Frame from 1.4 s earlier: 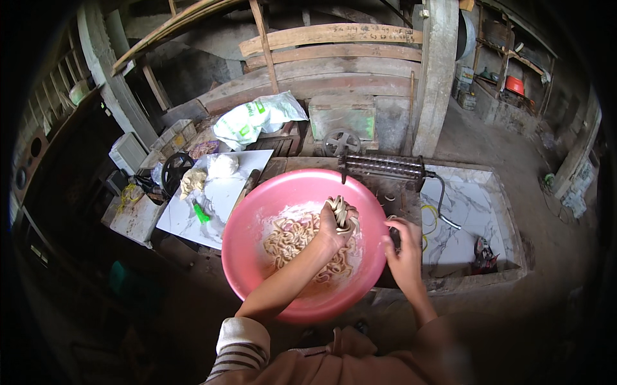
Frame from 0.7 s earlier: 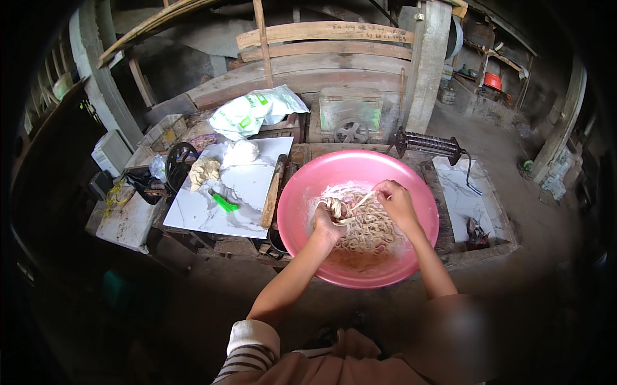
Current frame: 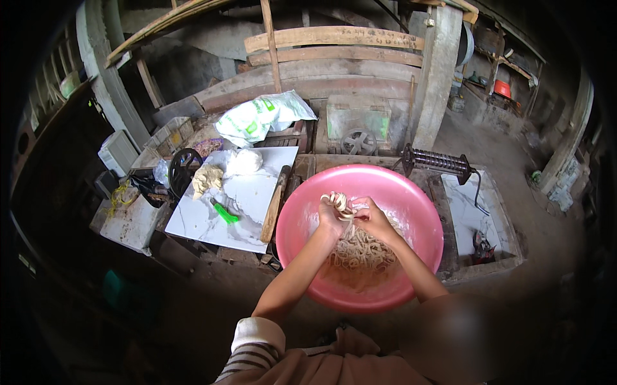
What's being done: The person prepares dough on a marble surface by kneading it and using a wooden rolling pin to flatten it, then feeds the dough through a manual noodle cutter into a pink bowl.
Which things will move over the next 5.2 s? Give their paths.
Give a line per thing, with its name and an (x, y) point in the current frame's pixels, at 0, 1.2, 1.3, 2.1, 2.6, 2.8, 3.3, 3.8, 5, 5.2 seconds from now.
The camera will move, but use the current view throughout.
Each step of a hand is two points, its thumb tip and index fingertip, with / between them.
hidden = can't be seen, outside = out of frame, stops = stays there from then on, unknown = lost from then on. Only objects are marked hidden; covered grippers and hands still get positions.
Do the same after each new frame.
bunch of raw noodles: (340, 205) (351, 195) (351, 195) hidden hidden hidden hidden hidden hidden hidden
left hand: (328, 196)/(338, 194) (342, 193)/(346, 186) (342, 194)/(346, 186) (316, 203)/(316, 199) (226, 327)/(229, 326) (225, 365)/(229, 365) outside (223, 338)/(223, 337) (218, 191)/(219, 182) (218, 191)/(219, 181)
right hand: (355, 220)/(356, 203) (360, 197)/(361, 186) (362, 196)/(362, 185) (377, 209)/(372, 203) (281, 321)/(276, 322) (296, 323)/(295, 323) (294, 357)/(295, 358) (256, 314)/(256, 314) (234, 194)/(234, 186) (235, 194)/(234, 186)

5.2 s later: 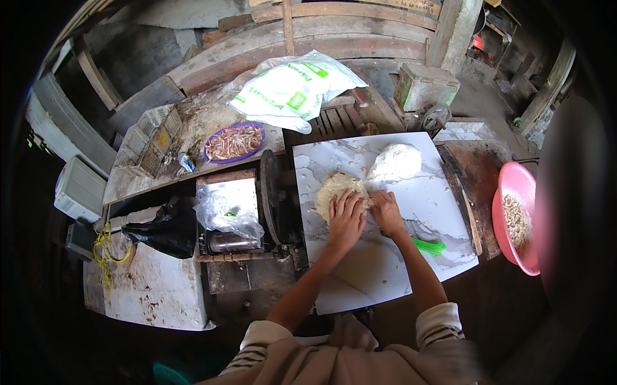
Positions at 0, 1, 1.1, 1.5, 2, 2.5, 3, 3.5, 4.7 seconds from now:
small piece of dough: (369, 204) (395, 217) (391, 221) (389, 222) (345, 219) (391, 216) (373, 227) (373, 234) (387, 216)
left hand: (362, 214)/(363, 199) (387, 192)/(402, 200) (382, 194)/(394, 207) (382, 210)/(389, 215) (354, 217)/(339, 202) (391, 209)/(389, 191) (360, 189)/(357, 184) (360, 199)/(361, 191) (365, 188)/(376, 188)
right hand: (374, 208)/(371, 197) (392, 225)/(403, 198) (395, 227)/(406, 201) (400, 201)/(382, 201) (391, 204)/(388, 230) (388, 203)/(390, 184) (384, 232)/(379, 208) (388, 246)/(378, 220) (395, 197)/(376, 185)

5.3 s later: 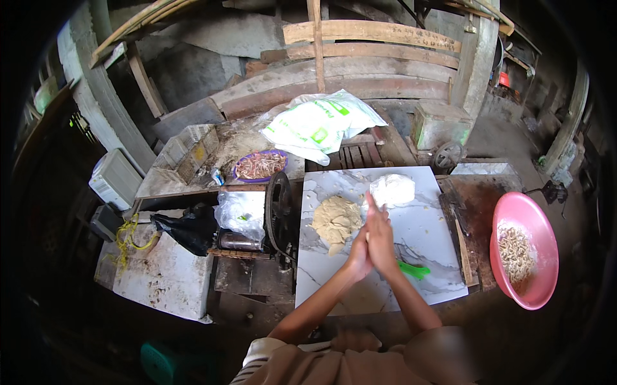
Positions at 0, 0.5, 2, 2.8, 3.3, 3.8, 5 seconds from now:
small piece of dough: (367, 246) (363, 251) (351, 279) (362, 299) (359, 288) (355, 276) (355, 276)
wooden rolling pin: (460, 242) (460, 242) (460, 242) (460, 242) (460, 242) (460, 242) (415, 262)
green-handled knife: (409, 269) (409, 269) (409, 269) (409, 269) (409, 269) (411, 239) (419, 227)
left hand: (366, 219)/(378, 214) (356, 217)/(378, 216) (337, 262)/(345, 254) (362, 297)/(356, 275) (367, 286)/(366, 258) (406, 259)/(412, 236) (362, 242)/(350, 229)
right hand: (369, 212)/(374, 196) (368, 217)/(367, 196) (349, 287)/(346, 271) (366, 291)/(360, 270) (387, 276)/(388, 254) (414, 250)/(416, 239) (407, 271)/(410, 249)

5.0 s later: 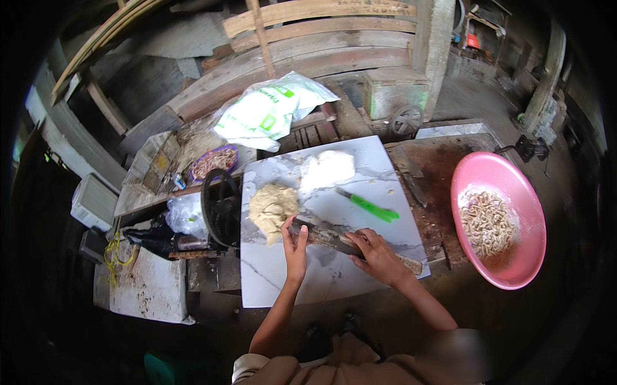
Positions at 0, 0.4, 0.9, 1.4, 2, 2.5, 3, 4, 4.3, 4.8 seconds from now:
wooden rolling pin: (353, 246) (322, 260) (336, 260) (326, 257) (327, 256) (331, 262) (325, 256) (322, 256) (320, 258) (326, 251)
left hand: (300, 228)/(289, 215) (282, 251)/(273, 239) (298, 266)/(291, 254) (289, 230)/(283, 223) (283, 241)/(270, 228) (289, 269)/(284, 260) (284, 255)/(284, 246) (291, 244)/(274, 230) (290, 246)/(265, 233) (291, 228)/(267, 217)
right hand: (353, 255)/(352, 231) (291, 255)/(302, 239) (299, 252)/(309, 238) (305, 249)/(306, 239) (303, 243)/(304, 219) (307, 263)/(311, 238) (303, 248)/(307, 226) (303, 243)/(306, 221) (303, 247)/(307, 225) (302, 228)/(310, 209)

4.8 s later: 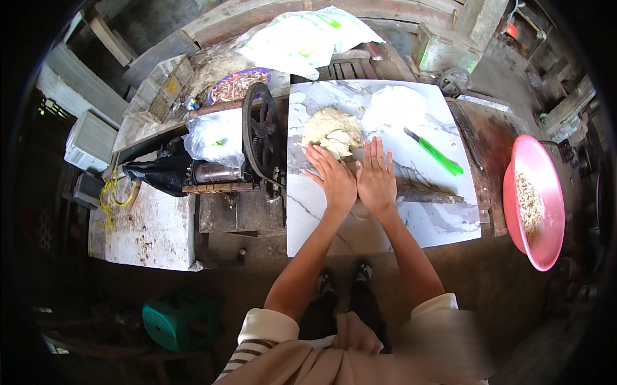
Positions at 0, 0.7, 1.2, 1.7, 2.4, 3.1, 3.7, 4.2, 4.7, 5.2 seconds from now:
wooden rolling pin: (393, 194) (389, 190) (387, 191) (392, 209) (428, 210) (396, 221) (399, 207) (396, 194) (396, 198) (395, 217)
left hand: (344, 164)/(317, 148) (340, 171)/(305, 158) (339, 171)/(308, 156) (346, 206)/(323, 185) (368, 225)/(360, 198) (347, 187)/(332, 174) (339, 190)/(327, 178) (337, 174)/(326, 161) (341, 179)/(331, 172) (341, 212)/(333, 204)
right hand: (360, 165)/(371, 145) (351, 171)/(359, 152) (353, 172)/(360, 152) (357, 211)/(365, 187) (402, 200)/(410, 180) (364, 212)/(369, 204) (369, 192)/(375, 172) (363, 167)/(374, 145) (359, 177)/(366, 156) (361, 210)/(367, 187)

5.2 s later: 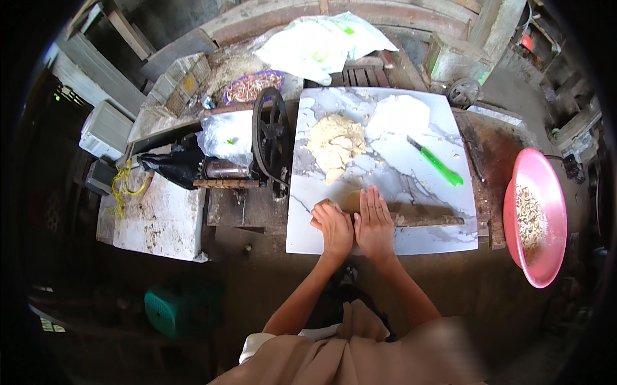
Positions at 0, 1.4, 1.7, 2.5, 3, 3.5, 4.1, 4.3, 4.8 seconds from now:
wooden rolling pin: (393, 221) (388, 215) (389, 195) (386, 196) (396, 225) (399, 199) (399, 206) (400, 192) (398, 214)
left hand: (342, 213)/(335, 204) (330, 201)/(326, 195) (333, 163)/(327, 156) (335, 171)/(328, 166) (351, 216)/(355, 207) (354, 169)/(351, 158) (351, 186)/(351, 177) (351, 156)/(350, 146) (348, 205)/(351, 196)
right hand: (360, 211)/(368, 190) (361, 198)/(368, 179) (360, 157)/(371, 140) (358, 172)/(369, 152) (373, 235)/(372, 212) (374, 173)/(387, 155) (374, 188)/(381, 169) (370, 157)/(381, 141) (363, 219)/(378, 194)

